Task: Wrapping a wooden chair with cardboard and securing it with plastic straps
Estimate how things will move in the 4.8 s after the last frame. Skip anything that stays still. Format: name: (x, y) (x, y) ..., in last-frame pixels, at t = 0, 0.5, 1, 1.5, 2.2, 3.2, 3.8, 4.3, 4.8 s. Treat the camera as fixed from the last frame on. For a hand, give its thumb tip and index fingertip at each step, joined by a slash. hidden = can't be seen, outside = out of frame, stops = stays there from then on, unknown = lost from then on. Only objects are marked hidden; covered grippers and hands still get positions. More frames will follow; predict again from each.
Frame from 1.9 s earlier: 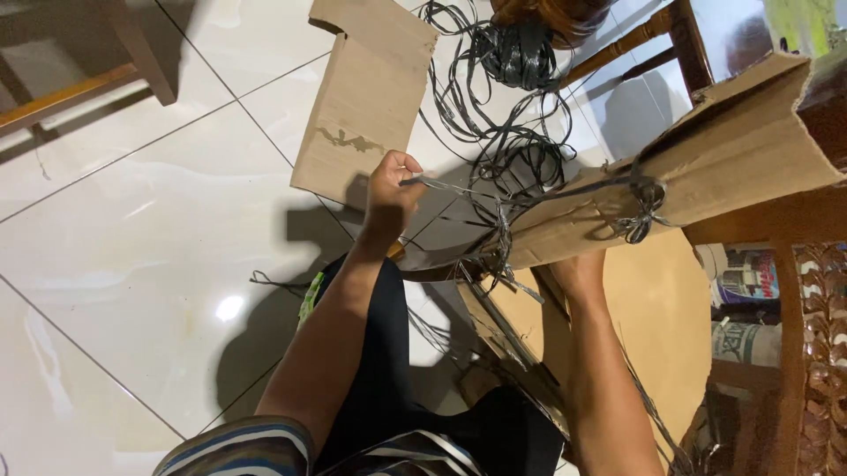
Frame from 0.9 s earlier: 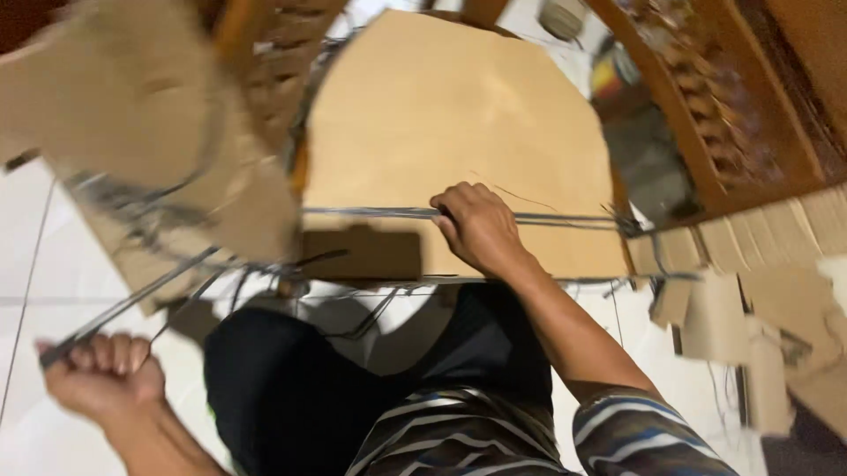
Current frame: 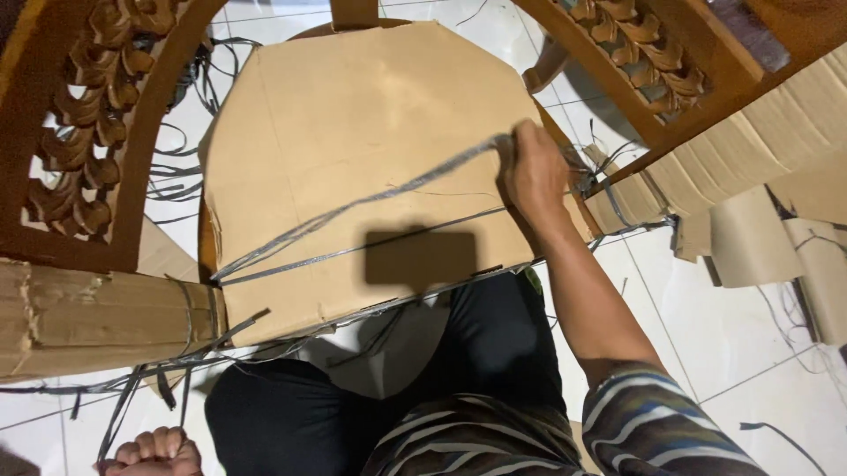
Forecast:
long dark grey plastic strap: (390, 193) (297, 170) (225, 168) (185, 220) (199, 221) (236, 406) (269, 443) (296, 444) (264, 457)
left hand: (108, 455)/(132, 466) (112, 471)/(141, 473) outside outside outside outside outside outside outside
right hand: (503, 138)/(513, 141) (315, 153)/(319, 150) (319, 128)/(295, 77) (319, 128)/(294, 88) (308, 132)/(291, 117) (294, 405)/(280, 417) outside (259, 398)/(246, 393) outside

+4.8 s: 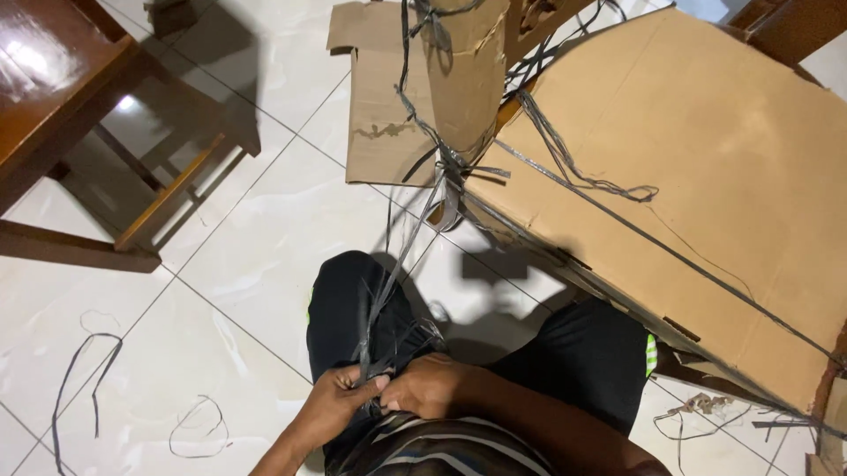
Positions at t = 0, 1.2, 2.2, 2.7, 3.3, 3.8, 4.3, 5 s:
long dark grey plastic strap: (381, 304) (403, 353) (416, 332) (475, 319) (776, 211) (758, 206) (769, 197) (780, 169)
left hand: (381, 384)/(388, 390) (374, 403)/(377, 389) (417, 396)/(405, 424) (426, 344)/(424, 307) (677, 214)/(657, 227) (682, 210)/(666, 224) (738, 192)/(725, 209) (744, 131)/(742, 142)
right hand: (405, 406)/(394, 413) (676, 363)/(656, 367) (428, 253)/(410, 243) (509, 284)/(495, 284) outside/(833, 222) (810, 210)/(808, 207) (813, 203)/(801, 199) (825, 206)/(814, 202)

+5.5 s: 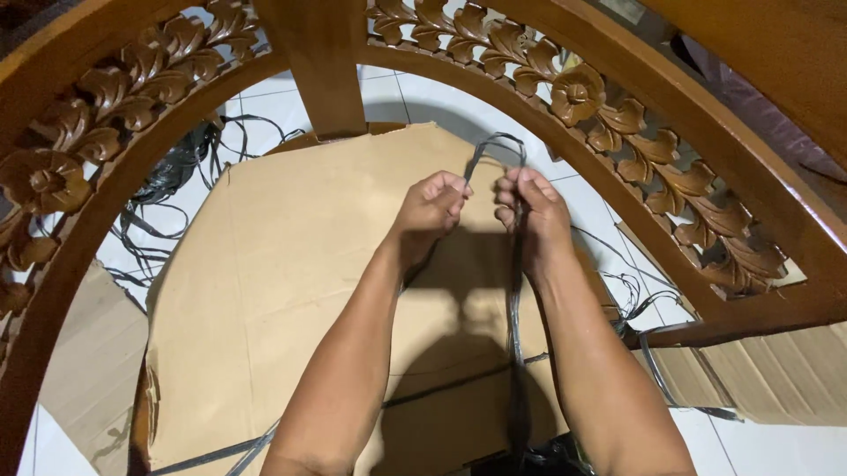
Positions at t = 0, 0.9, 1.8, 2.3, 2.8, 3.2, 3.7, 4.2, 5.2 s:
long dark grey plastic strap: (496, 140) (496, 168) (488, 192) (502, 160) (484, 187) (459, 164) (469, 203) (489, 201) (479, 263)
left hand: (460, 185)/(466, 187) (477, 194)/(483, 194) (471, 179)/(487, 176) (465, 174)/(451, 148) (463, 189)/(468, 192) (413, 144)/(412, 160) (460, 208)/(460, 195) (447, 151)/(454, 172) (486, 203)/(486, 211)
right hand: (523, 172)/(513, 174) (513, 189)/(504, 199) (505, 189)/(494, 200) (525, 177)/(516, 187) (506, 188)/(494, 209) (480, 198)/(477, 211) (480, 197)/(475, 213) (482, 204)/(457, 223) (449, 231)/(463, 186)

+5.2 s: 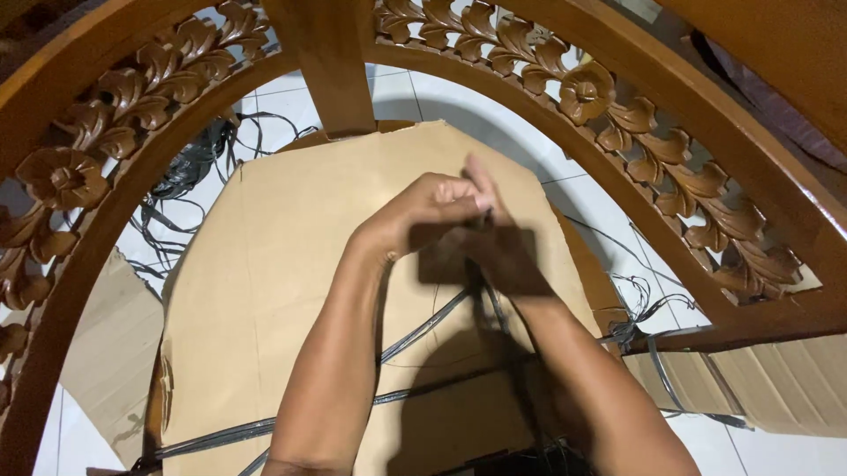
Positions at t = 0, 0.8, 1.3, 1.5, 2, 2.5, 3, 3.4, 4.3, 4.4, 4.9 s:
long dark grey plastic strap: (476, 264) (446, 194) (521, 245) (495, 222) (427, 184) (430, 161) (427, 166) (442, 167) (453, 166) stops
left hand: (482, 204)/(482, 212) (310, 120)/(331, 136) (347, 134)/(364, 140) (343, 138)/(363, 142) (343, 129)/(371, 131) (344, 130)/(373, 131) (285, 93)/(298, 104) (355, 87)/(360, 92) (335, 87)/(339, 95) (335, 88)/(339, 98) (336, 90)/(337, 105)
right hand: (446, 232)/(460, 187) (471, 203)/(457, 209) (537, 181)/(520, 181) (508, 157)/(494, 161) (407, 98)/(399, 102) (403, 105)/(380, 93) (400, 108)/(378, 97) (407, 104)/(396, 104) (405, 100)/(392, 93) stops

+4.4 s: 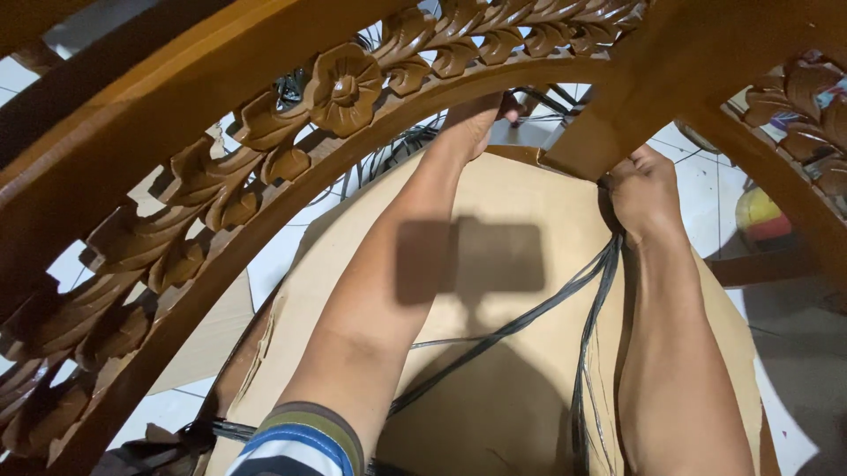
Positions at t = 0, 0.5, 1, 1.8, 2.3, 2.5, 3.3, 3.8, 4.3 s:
long dark grey plastic strap: (613, 249) (611, 247) (613, 245) (595, 224) (597, 199) (603, 200) (604, 208) (594, 211) (602, 221)
left hand: (511, 101)/(500, 109) (507, 102)/(490, 114) (498, 114)/(493, 114) (474, 100)/(464, 116) (487, 133)/(477, 150) (483, 136)/(489, 159) (476, 245)/(474, 258) (456, 224)/(459, 229) (411, 198)/(435, 195)
right hand: (610, 159)/(598, 145) (612, 161)/(597, 147) (618, 163)/(595, 151) (611, 150)/(618, 144) (626, 161)/(615, 159) (628, 161)/(618, 154) (616, 169)/(606, 160) (612, 180)/(605, 179) (626, 191)/(605, 202)

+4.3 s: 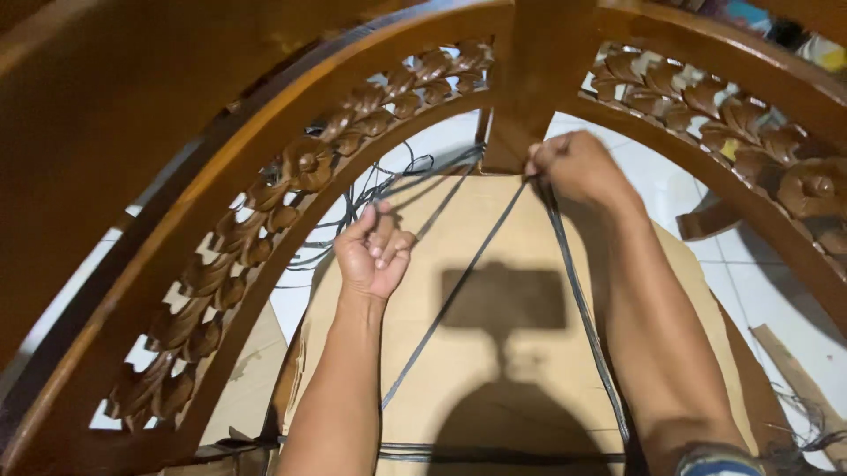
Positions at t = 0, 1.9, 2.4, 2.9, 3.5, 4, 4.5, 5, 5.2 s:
long dark grey plastic strap: (523, 185) (457, 264) (451, 299) (468, 354) (489, 334) (494, 334) (515, 334) (546, 335) (560, 338)
left hand: (373, 207)/(388, 200) (460, 274)/(464, 270) (444, 212)/(456, 228) (489, 248)/(470, 293) (457, 235)/(479, 288) (531, 278)/(511, 298) (510, 390)/(507, 351) (494, 427)/(508, 399) (491, 420)/(510, 403)
right hand: (539, 159)/(530, 172) (468, 281)/(460, 290) unknown

